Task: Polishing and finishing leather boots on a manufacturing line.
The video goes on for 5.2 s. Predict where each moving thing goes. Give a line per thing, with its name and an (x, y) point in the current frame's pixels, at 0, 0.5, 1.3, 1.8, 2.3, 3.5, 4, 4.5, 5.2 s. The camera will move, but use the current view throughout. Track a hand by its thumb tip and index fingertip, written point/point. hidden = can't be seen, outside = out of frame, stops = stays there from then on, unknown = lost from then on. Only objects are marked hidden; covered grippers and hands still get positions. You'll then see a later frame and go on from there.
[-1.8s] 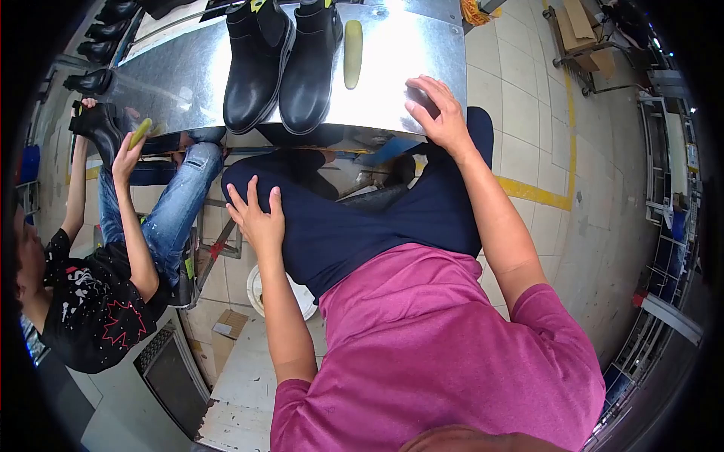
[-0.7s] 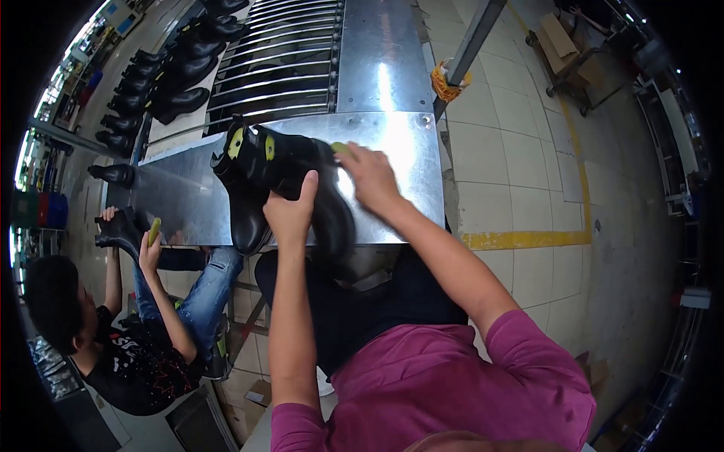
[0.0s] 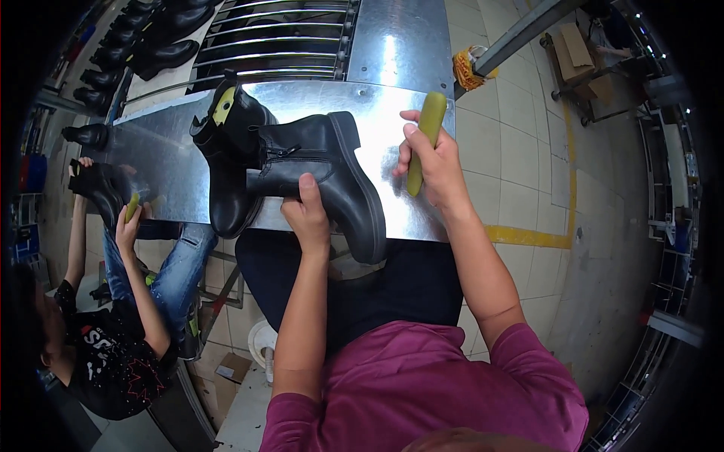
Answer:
black leather ankle boot: (325, 175) (328, 176) (332, 175) (327, 176) (352, 153) (337, 216) (277, 285) (307, 298) (306, 201)
yellow-green polishing stick: (424, 144) (376, 96) (373, 109) (425, 230) (458, 246) (453, 148) (411, 192) (431, 189) (429, 156)
left hand: (305, 175)/(319, 180) (314, 178)/(324, 183) (312, 178)/(327, 179) (310, 179)/(324, 174) (354, 154)/(344, 142) (354, 239)/(328, 208) (295, 302)/(269, 291) (301, 331)/(289, 320) (320, 231)/(298, 199)
right hand: (405, 131)/(400, 119) (380, 52)/(371, 55) (359, 101)/(352, 116) (389, 229)/(388, 232) (426, 244)/(421, 221) (440, 127)/(426, 137) (390, 178)/(373, 171) (413, 170)/(396, 163) (427, 125)/(405, 133)

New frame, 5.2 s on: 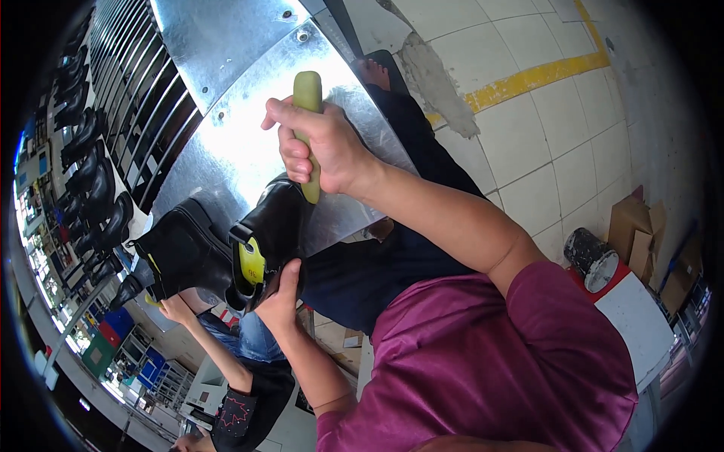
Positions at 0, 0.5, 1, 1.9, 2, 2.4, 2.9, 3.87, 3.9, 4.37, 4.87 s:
black leather ankle boot: (271, 235) (300, 236) (298, 235) (317, 243) (317, 249) (310, 258) (296, 257) (262, 210) (265, 212) (283, 194) (272, 193)
yellow-green polishing stick: (308, 136) (304, 128) (317, 109) (235, 148) (219, 169) (197, 240) (188, 240) (447, 113) (438, 118) (424, 138) (357, 96)
left hand: (293, 262)/(260, 248) (294, 257)/(277, 237) (294, 260)/(286, 243) (318, 271)/(307, 241) (322, 272)/(314, 240) (323, 259)/(319, 242) (320, 259)/(308, 247) (294, 212)/(240, 210) (294, 213)/(242, 215) (376, 212)/(342, 171) (389, 183)/(338, 152)
right hand: (274, 103)/(269, 129) (266, 113)/(269, 128) (280, 87)/(287, 112) (206, 177)/(221, 176) (199, 210)/(215, 202) (201, 274)/(213, 257) (174, 249)/(184, 239) (408, 91)/(393, 76) (402, 95)/(388, 81) (401, 90)/(382, 95) (318, 77)/(321, 81)

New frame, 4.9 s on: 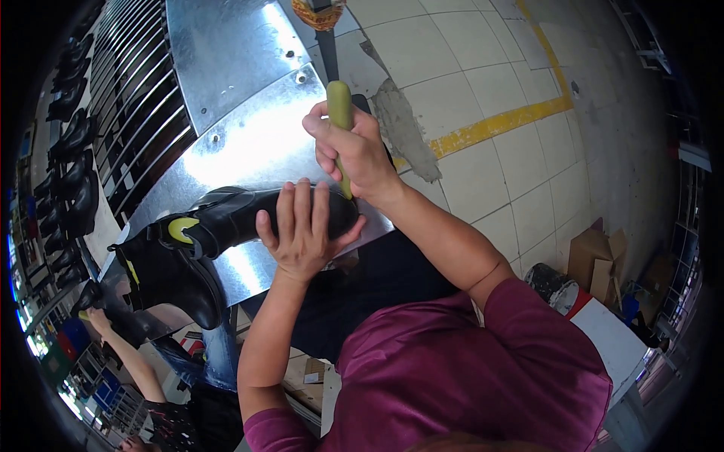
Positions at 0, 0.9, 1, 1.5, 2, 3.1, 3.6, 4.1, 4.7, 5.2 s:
black leather ankle boot: (258, 215) (280, 232) (299, 255) outside hidden hidden hidden hidden hidden hidden
black leather ankle boot: (170, 275) (170, 275) (170, 275) (170, 275) (170, 275) (215, 249) (252, 238) (251, 243) (258, 240) (264, 237)
yellow-green polishing stick: (342, 138) (287, 112) (299, 95) (294, 72) (294, 103) (287, 123) (283, 112) (207, 147) (236, 164) (274, 226)
left hand: (359, 215)/(319, 184) (259, 257)/(207, 227) (301, 276)/(260, 248) outside outside (203, 250)/(199, 238) (238, 248)/(230, 231) (248, 248)/(239, 236) (256, 247)/(248, 238) (266, 248)/(255, 238)
right hand: (314, 118)/(314, 122) (249, 105)/(252, 108) (271, 81)/(268, 85) (259, 68)/(255, 68) (268, 96)/(267, 97) (253, 112)/(259, 112) (255, 97)/(256, 99) (175, 124)/(184, 134) (214, 142)/(223, 160) (274, 206)/(270, 216)

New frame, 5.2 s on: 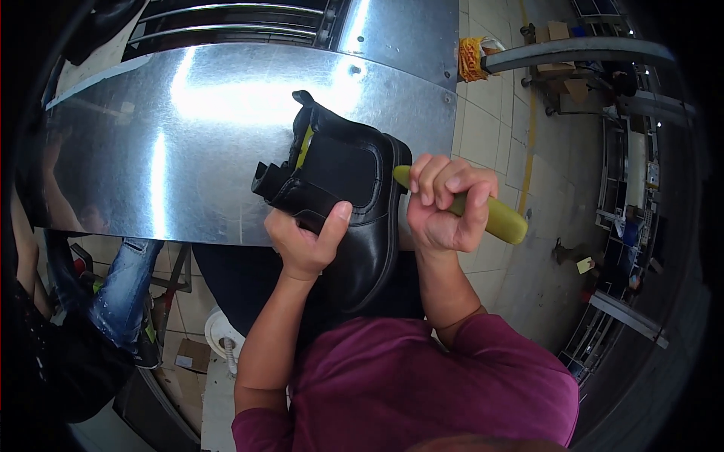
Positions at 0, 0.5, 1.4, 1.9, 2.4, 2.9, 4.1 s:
black leather ankle boot: (345, 194) (343, 197) (347, 199) (349, 202) (324, 192) (323, 182) (280, 292)
yellow-green polishing stick: (460, 203) (461, 179) (454, 257) (362, 369) (455, 249) (448, 190) (368, 205)
left hand: (345, 207)/(328, 189) (346, 203)/(329, 184) (346, 193)/(329, 182) (337, 190)/(325, 186) (311, 173)/(295, 164) (324, 180)/(305, 169) (267, 303)/(239, 278)
right hand: (492, 194)/(457, 193) (484, 156)/(458, 167) (459, 243)/(441, 245) (322, 359)/(336, 353) (464, 218)/(457, 187) (435, 147)/(441, 136) (355, 171)/(346, 200)

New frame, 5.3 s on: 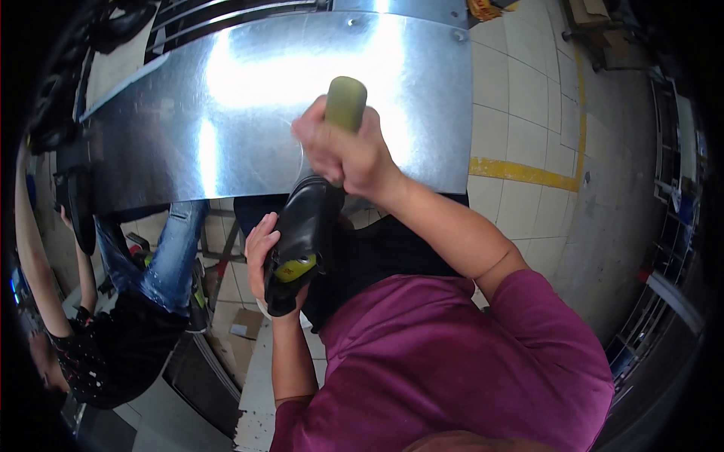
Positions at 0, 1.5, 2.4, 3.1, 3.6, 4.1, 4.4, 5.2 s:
black leather ankle boot: (303, 240) (323, 150) (314, 158) (312, 163) (309, 179) (324, 186) stops
yellow-green polishing stick: (342, 127) (429, 88) (444, 91) (433, 77) (466, 86) (415, 82) (382, 69) (441, 72)
left hand: (312, 250)/(275, 234) (327, 172)/(288, 129) (301, 149)/(263, 129) (292, 148)/(265, 131) (302, 177)/(273, 166) (302, 196)/(283, 195) (321, 202)/(303, 199) (321, 199)/(299, 196)
right hand: (312, 120)/(321, 137) (419, 54)/(414, 76) (429, 66)/(420, 76) (409, 53)/(408, 68) (446, 64)/(423, 54) (388, 62)/(375, 69) (335, 63)/(331, 73) (411, 38)/(408, 59)

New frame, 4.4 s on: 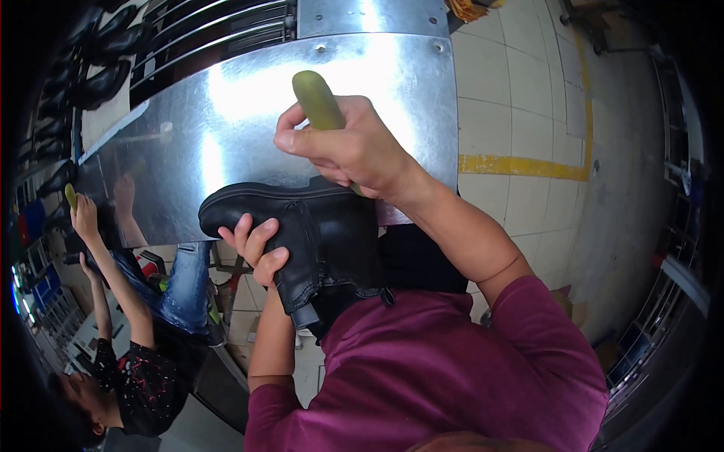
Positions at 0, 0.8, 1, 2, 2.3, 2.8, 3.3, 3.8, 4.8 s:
black leather ankle boot: (305, 237) (306, 235) (307, 235) (306, 248) (287, 271) (296, 267) (287, 278) (315, 260) (343, 228)
yellow-green polishing stick: (330, 129) (392, 121) (394, 144) (322, 128) (370, 164) (306, 193) (251, 199) (350, 160) (254, 159)
left hand: (300, 252)/(283, 253) (300, 249)/(280, 248) (297, 257)/(278, 253) (312, 268)/(296, 267) (292, 285)/(255, 280) (301, 277)/(264, 270) (291, 291)/(267, 273) (334, 278)/(331, 273) (363, 255)/(367, 246)
right hand: (279, 138)/(282, 141) (353, 89)/(355, 113) (359, 120)/(364, 142) (289, 101)/(295, 119) (347, 128)/(346, 153) (273, 169)/(282, 190) (222, 213)/(240, 206) (298, 122)/(287, 122) (213, 168)/(232, 161)

